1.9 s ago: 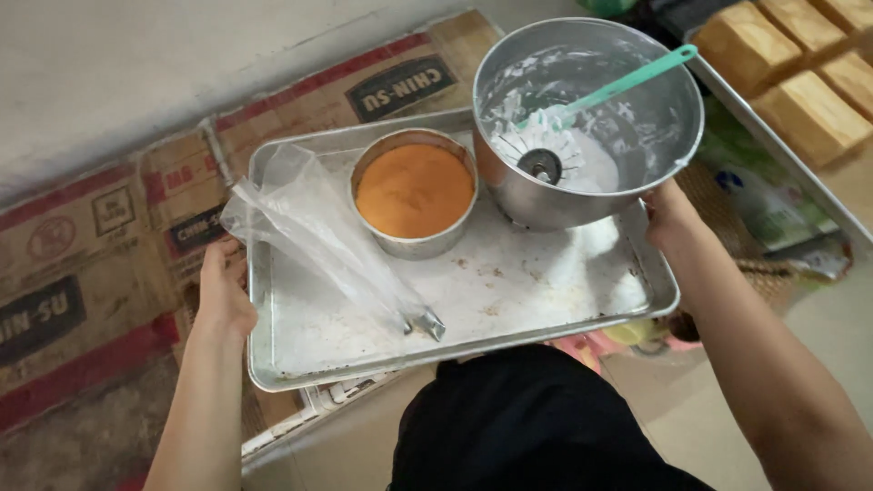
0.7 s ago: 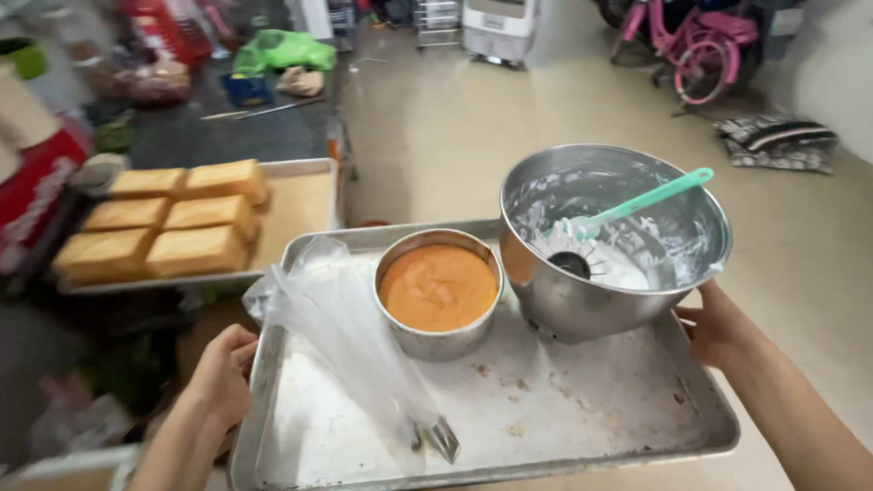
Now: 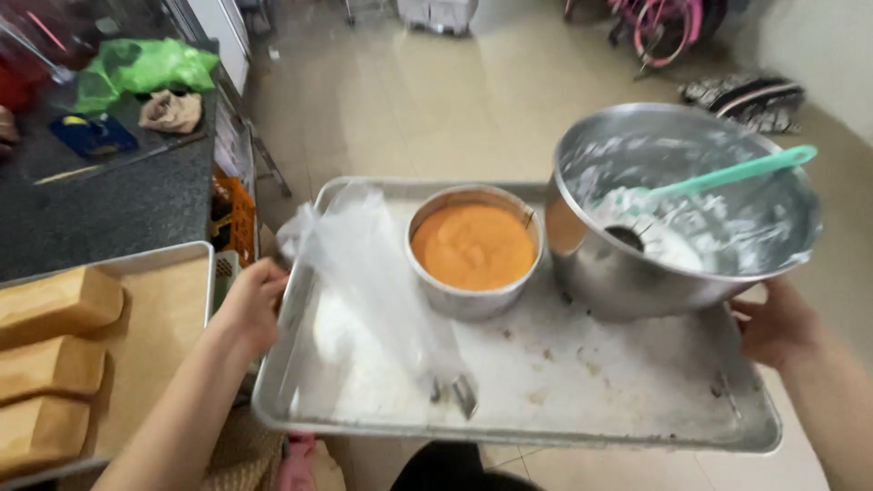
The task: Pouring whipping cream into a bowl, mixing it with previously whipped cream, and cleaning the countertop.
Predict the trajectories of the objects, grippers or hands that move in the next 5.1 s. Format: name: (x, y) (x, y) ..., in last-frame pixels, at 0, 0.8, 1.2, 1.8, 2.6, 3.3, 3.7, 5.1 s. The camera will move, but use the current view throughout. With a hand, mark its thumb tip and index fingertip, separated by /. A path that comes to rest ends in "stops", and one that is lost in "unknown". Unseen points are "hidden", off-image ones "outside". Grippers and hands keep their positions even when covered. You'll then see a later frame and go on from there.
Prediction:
metal baking tray loaded with mixing bowl, cake tin and piping bags: (516, 325) (430, 188) (389, 151) (364, 50) outside outside outside hidden
left hand: (283, 275)/(304, 279) (218, 172)/(239, 177) (170, 151)/(189, 156) (181, 33)/(199, 44) outside outside outside outside
right hand: (750, 252)/(725, 303) (616, 97)/(596, 144) (548, 51)/(535, 98) outside/(495, 17) outside outside outside outside

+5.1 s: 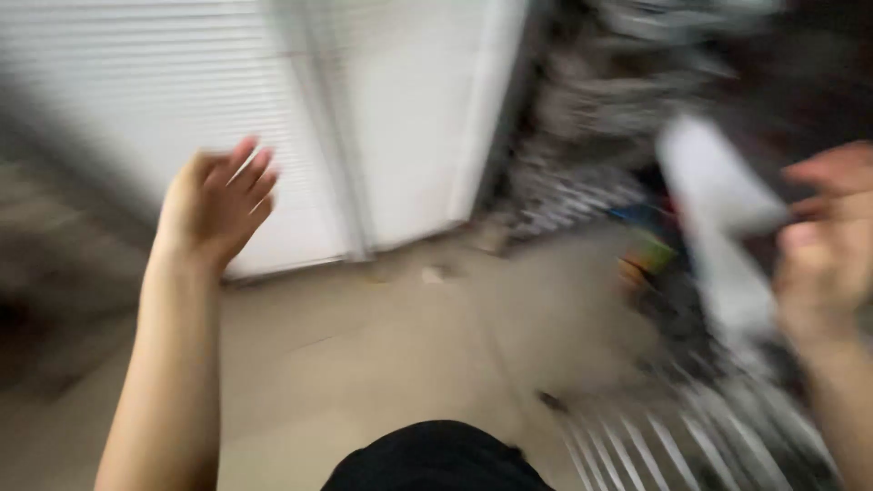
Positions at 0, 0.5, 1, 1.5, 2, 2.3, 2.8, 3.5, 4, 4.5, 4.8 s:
green plastic bag with white contents: (171, 193) (171, 193) (171, 193) (171, 193) (251, 223) (241, 229) (213, 208) (249, 221) (273, 203) (229, 186) (263, 209)
left hand: (232, 166)/(258, 151) outside/(302, 476) outside outside (216, 257)/(197, 259) (251, 268)/(201, 255) (254, 267)/(272, 256) (247, 211)/(248, 203) (212, 195)/(226, 201) (227, 218)/(192, 216) (225, 230)/(240, 230)
right hand: (774, 213)/(780, 160) (557, 285)/(524, 255) (455, 316)/(436, 310) (312, 281)/(297, 269) (276, 243)/(279, 196) (289, 235)/(308, 196) (268, 231)/(289, 210) (309, 206)/(294, 215) (359, 178)/(345, 183) (268, 212)/(296, 176) (316, 206)/(320, 204)

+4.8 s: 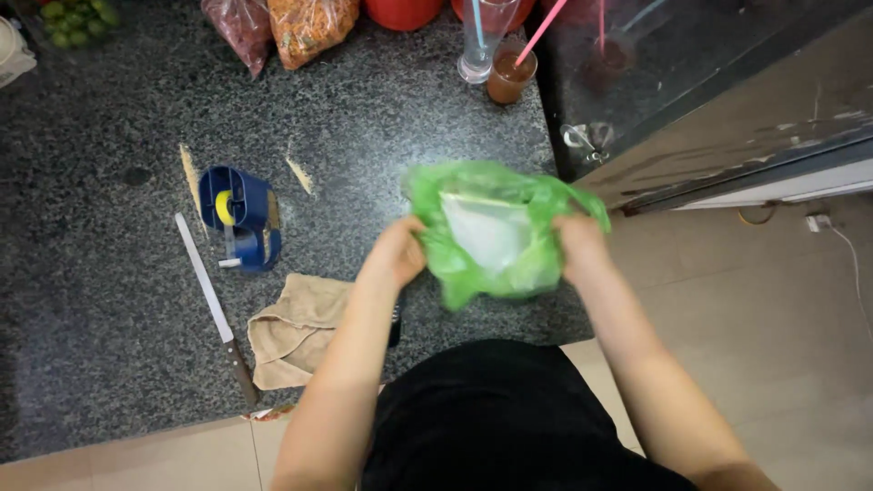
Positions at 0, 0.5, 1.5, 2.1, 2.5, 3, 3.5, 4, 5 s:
green plastic bag with white contents: (496, 229) (519, 189) (508, 177) stops
beige cloth: (297, 327) (297, 327) (288, 323) (325, 285) (325, 285) (325, 285) (317, 249) outside outside
blue tape dispenser: (240, 218) (240, 218) (240, 218) (240, 218) (252, 169) (420, 98) (456, 77) stops
black remote control: (394, 325) (392, 289) (391, 261) (455, 259) (489, 249) stops
long serrated knife with wooden handle: (216, 307) (216, 307) (216, 307) (216, 307) (216, 307) (216, 307) (216, 307) (216, 307) (195, 247)
left hand: (423, 223)/(436, 216) (450, 156)/(476, 154) (325, 346)/(301, 298) (295, 255)/(257, 239) (258, 209)/(234, 202) (406, 143)/(384, 129) (342, 226)/(332, 200) (133, 256)/(204, 228) outside
right hand: (551, 217)/(547, 201) (602, 220)/(583, 202) (372, 283)/(407, 245) (431, 287)/(450, 251) (367, 235)/(379, 200) (392, 250)/(392, 227) (376, 248)/(381, 233) (108, 313)/(134, 246) (190, 278)/(189, 250)

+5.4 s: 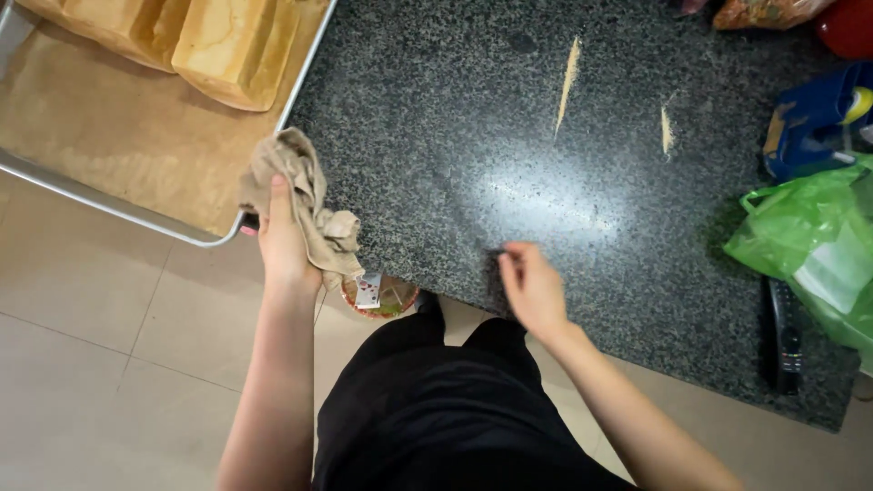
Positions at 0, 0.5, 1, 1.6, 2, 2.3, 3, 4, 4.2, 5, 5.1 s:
beige cloth: (300, 202) (305, 206) (313, 209) (340, 186) (352, 118) (358, 112) (358, 114) (372, 117) (369, 117) (373, 115) (375, 114)
long serrated knife with wooden handle: (498, 239) (465, 226) (561, 177) (454, 116) (516, 112) (441, 87) (505, 93) (501, 172) (537, 151) (523, 118) (552, 109)
left hand: (282, 180)/(283, 165) (268, 188)/(278, 171) (274, 190)/(292, 174) (326, 170)/(316, 169) (378, 127)/(343, 111) (381, 125)/(344, 108) (380, 127)/(347, 113) (387, 124)/(355, 111) stops
right hand: (502, 260)/(509, 249) (468, 249)/(463, 245) (554, 194)/(553, 190) (452, 124)/(452, 121) (510, 131)/(514, 125) (446, 103)/(448, 100) (510, 89)/(516, 92) (512, 188)/(511, 182) (542, 167)/(540, 165) (527, 136)/(525, 136) (553, 128)/(553, 124)

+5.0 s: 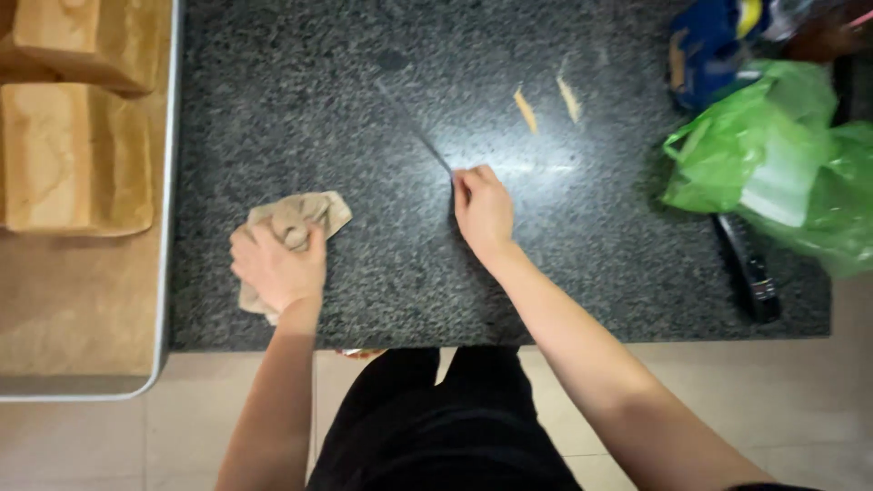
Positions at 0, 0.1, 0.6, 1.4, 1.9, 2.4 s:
long serrated knife with wooden handle: (447, 166) (473, 144) (559, 142) (433, 151) (415, 67) (525, 103)
right hand: (460, 177)/(458, 176) (483, 157)/(481, 152) (552, 155)/(553, 157) (438, 162)/(435, 151) (415, 50)/(423, 41) (525, 105)/(535, 100)

